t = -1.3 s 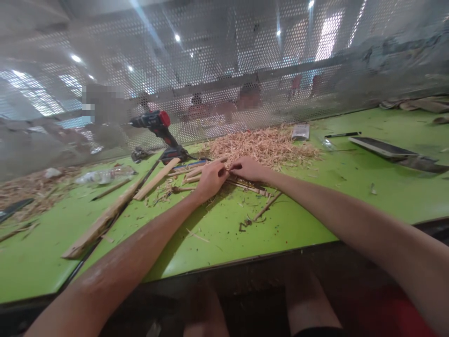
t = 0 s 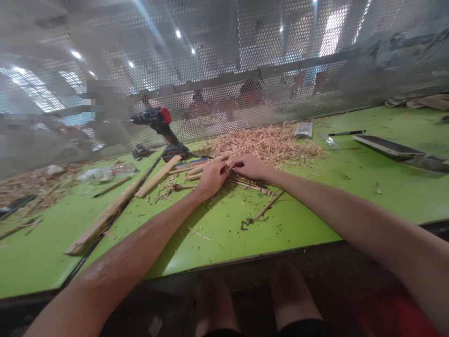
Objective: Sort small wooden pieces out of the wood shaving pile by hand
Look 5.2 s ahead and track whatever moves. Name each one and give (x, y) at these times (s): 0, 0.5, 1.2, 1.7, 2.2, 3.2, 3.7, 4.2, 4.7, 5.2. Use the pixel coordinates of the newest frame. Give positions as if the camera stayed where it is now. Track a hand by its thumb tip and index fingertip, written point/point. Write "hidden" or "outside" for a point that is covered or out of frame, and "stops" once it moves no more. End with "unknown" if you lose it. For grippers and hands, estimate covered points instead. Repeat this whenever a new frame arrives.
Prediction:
left hand: (224, 170)/(225, 176) (219, 165)/(222, 169) (226, 165)/(230, 169) (222, 166)/(225, 170) (225, 168)/(226, 174) (225, 169)/(224, 173) (225, 167)/(227, 171) (226, 168)/(228, 174) (225, 164)/(227, 163) (224, 166)/(227, 168)

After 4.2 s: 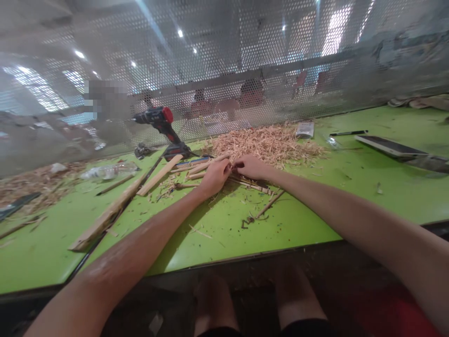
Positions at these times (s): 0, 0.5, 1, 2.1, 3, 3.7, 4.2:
left hand: (227, 167)/(229, 173) (226, 163)/(229, 162) (225, 165)/(228, 167) (227, 168)/(229, 171) (226, 169)/(227, 170) (225, 162)/(224, 168) (229, 160)/(223, 170)
right hand: (236, 169)/(232, 174) (229, 162)/(232, 169) (230, 165)/(229, 169) (234, 168)/(232, 172) (232, 170)/(234, 174) (237, 152)/(243, 157) (240, 149)/(246, 158)

